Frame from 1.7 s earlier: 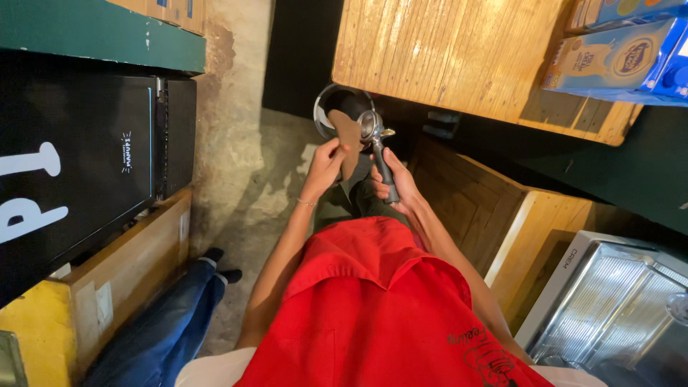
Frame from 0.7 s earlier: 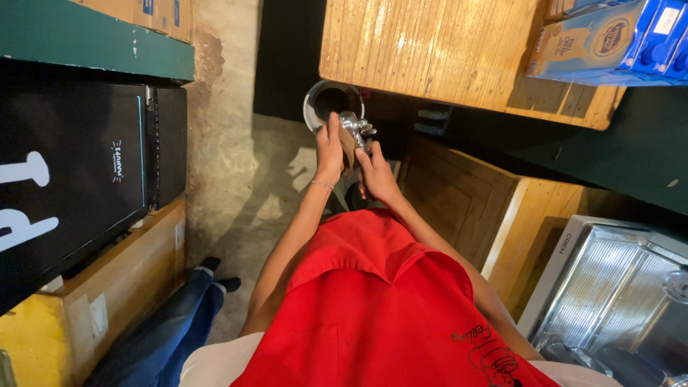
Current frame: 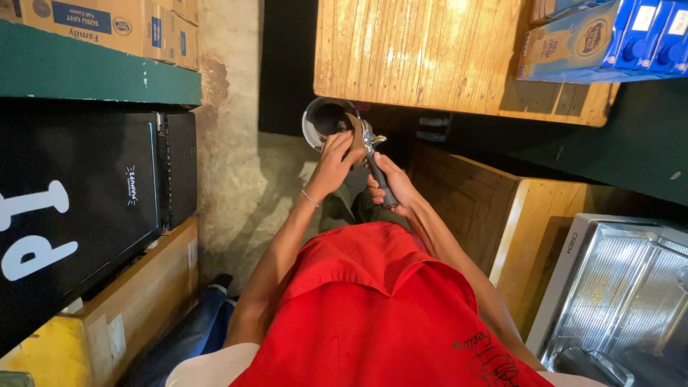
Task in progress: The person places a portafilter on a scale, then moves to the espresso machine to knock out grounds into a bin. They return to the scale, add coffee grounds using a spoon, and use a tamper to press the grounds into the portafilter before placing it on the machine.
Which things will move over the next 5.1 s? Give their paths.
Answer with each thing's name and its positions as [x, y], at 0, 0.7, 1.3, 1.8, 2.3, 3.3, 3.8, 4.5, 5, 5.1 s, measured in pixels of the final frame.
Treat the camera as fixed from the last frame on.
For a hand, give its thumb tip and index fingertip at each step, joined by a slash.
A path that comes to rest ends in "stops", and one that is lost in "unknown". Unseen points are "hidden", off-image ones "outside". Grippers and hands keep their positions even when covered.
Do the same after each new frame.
empty steel portafilter with black handle: [372, 161] [362, 157] [349, 144] [356, 154] [365, 160] [360, 153] [350, 143] [352, 144] [370, 157] [365, 157]
small brown cleaning cloth: [354, 140] [333, 152] [330, 159] [329, 157] [344, 148] [339, 159] [333, 156] [329, 152] [348, 140] [350, 146]
left hand: [364, 148]/[362, 139] [319, 128]/[313, 129] [309, 132]/[302, 142] [310, 131]/[300, 140] [341, 150]/[342, 143] [319, 135]/[314, 135] [310, 141]/[304, 144] [310, 139]/[303, 143] [356, 153]/[349, 141] [353, 145]/[347, 148]
right hand: [375, 153]/[368, 163] [365, 151]/[362, 163] [351, 155]/[356, 151] [356, 157]/[356, 164] [370, 153]/[364, 164] [360, 160]/[364, 166] [347, 156]/[358, 153] [351, 153]/[356, 154] [373, 151]/[363, 156] [366, 153]/[358, 159]

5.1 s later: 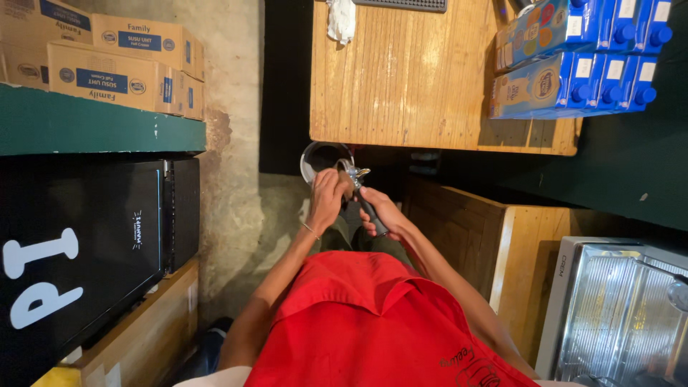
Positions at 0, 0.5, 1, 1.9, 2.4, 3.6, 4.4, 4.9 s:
empty steel portafilter with black handle: [359, 192] [360, 185] [387, 190] [355, 193] [364, 194] [512, 327] [577, 368] [608, 337]
small brown cleaning cloth: [344, 183] [336, 193] [348, 176] [329, 185] [340, 183] [350, 187] stops
left hand: [347, 182]/[342, 184] [327, 160]/[330, 172] [348, 187]/[339, 177] [321, 178]/[325, 168] [336, 171]/[348, 164] [518, 298]/[518, 298] [587, 359]/[579, 358] [592, 336]/[583, 340]
right hand: [360, 188]/[352, 194] [365, 201]/[369, 192] [389, 201]/[385, 201] [360, 204]/[368, 200] [368, 213]/[375, 205] [530, 348]/[517, 342] outside/[586, 385] [624, 360]/[626, 362]

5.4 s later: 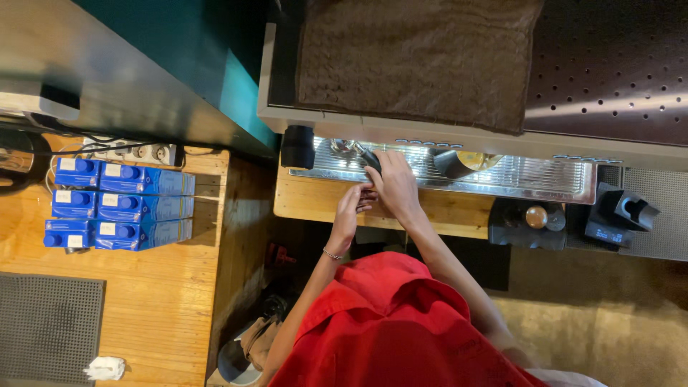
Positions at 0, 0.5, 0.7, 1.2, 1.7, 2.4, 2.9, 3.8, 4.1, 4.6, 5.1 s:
empty steel portafilter with black handle: [361, 154] [373, 176] stops
portafilter filled with coffee grounds: hidden hidden hidden hidden hidden [683, 109] [683, 109] outside outside [686, 207] [661, 219]
black and silver dosing ring: hidden hidden hidden hidden hidden outside outside outside outside outside [653, 211]
left hand: [357, 187]/[372, 184] [370, 193]/[382, 194] [389, 208]/[399, 211] [460, 231]/[467, 235] [542, 249]/[547, 253] [618, 232]/[618, 238] [651, 200]/[653, 205] [655, 176]/[661, 173] [652, 178]/[657, 176] [636, 211]/[643, 209] [609, 224]/[615, 228]
right hand: [365, 168]/[375, 154] [379, 193]/[385, 177] [398, 208]/[399, 197] [495, 243]/[495, 232] [576, 273]/[573, 264] [649, 255]/[650, 243] outside outside outside outside [682, 229]/[679, 235]

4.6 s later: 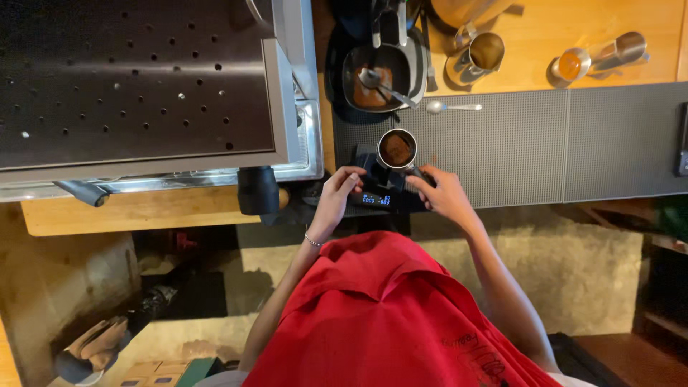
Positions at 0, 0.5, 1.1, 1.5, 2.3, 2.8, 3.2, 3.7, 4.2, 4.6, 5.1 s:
portafilter filled with coffee grounds: [407, 162] [395, 176] stops
large metal spoon: [385, 87] [385, 87] [385, 87] [385, 87] [386, 85] [387, 70] [385, 83] [393, 95] [415, 144] [408, 171] [413, 142]
black and silver dosing ring: [398, 148] [379, 171] stops
left hand: [354, 176]/[364, 172] [348, 189]/[358, 191] [351, 179]/[360, 186] [350, 177]/[359, 185] [348, 158]/[352, 152] [348, 153]/[354, 147] [349, 143]/[355, 138] [352, 142]/[357, 137] [343, 160]/[356, 157] [342, 173]/[356, 170] [336, 169]/[349, 165]
right hand: [411, 179]/[413, 181] [403, 187]/[409, 192] [407, 173]/[409, 173] [410, 162]/[410, 163] [410, 98]/[420, 94] [402, 72]/[396, 66] [409, 74]/[400, 73] [422, 85]/[411, 84] [454, 134]/[438, 139] [437, 175]/[426, 177] [445, 144]/[430, 143]

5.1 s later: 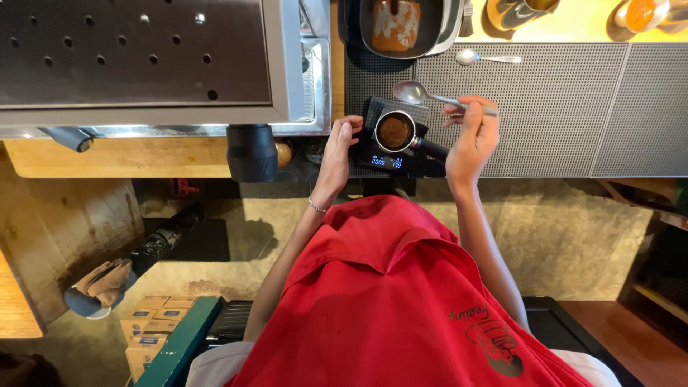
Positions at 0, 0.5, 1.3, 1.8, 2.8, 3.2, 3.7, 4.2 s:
large metal spoon: [437, 98] [431, 43] [422, 36] [443, 62] [438, 128] [434, 127] [435, 51] [414, 40]
left hand: [345, 125]/[360, 120] [355, 104]/[369, 98] [360, 84]/[375, 83] [357, 99]/[371, 95] [357, 115]/[371, 109] [356, 117]/[370, 112] [355, 108]/[369, 104] [358, 98]/[372, 94]
right hand: [478, 104]/[459, 100] [455, 58]/[443, 48] [446, 46]/[432, 37] [489, 66]/[468, 65] [483, 125]/[457, 132] [482, 121]/[455, 127] [470, 63]/[457, 53] [441, 64]/[441, 48]

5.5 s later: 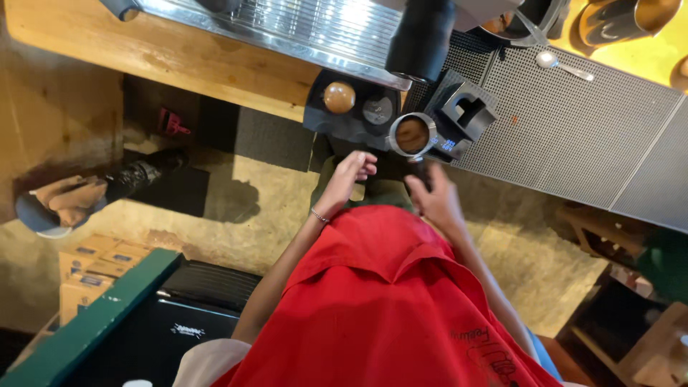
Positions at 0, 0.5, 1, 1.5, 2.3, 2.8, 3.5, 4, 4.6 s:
portafilter filled with coffee grounds: [416, 156] [361, 166] [355, 167] [353, 167] stops
black and silver dosing ring: [412, 134] [362, 147] [358, 153] [359, 152] [392, 143] [388, 140] stops
round black coffee distributor tamper: [377, 109] [377, 109] [377, 109] [377, 109] [377, 109] [377, 109] [369, 131] [359, 153] [359, 152]
left hand: [361, 156]/[373, 158] [352, 175]/[362, 192] [356, 178]/[356, 191] [357, 176]/[352, 192] stops
right hand: [405, 181]/[416, 176] [356, 178]/[356, 187] [342, 172]/[375, 138] [348, 168]/[373, 135] [386, 161]/[402, 124] [382, 148]/[393, 113] [357, 148]/[363, 112] [356, 172]/[350, 139] [359, 152]/[375, 136]

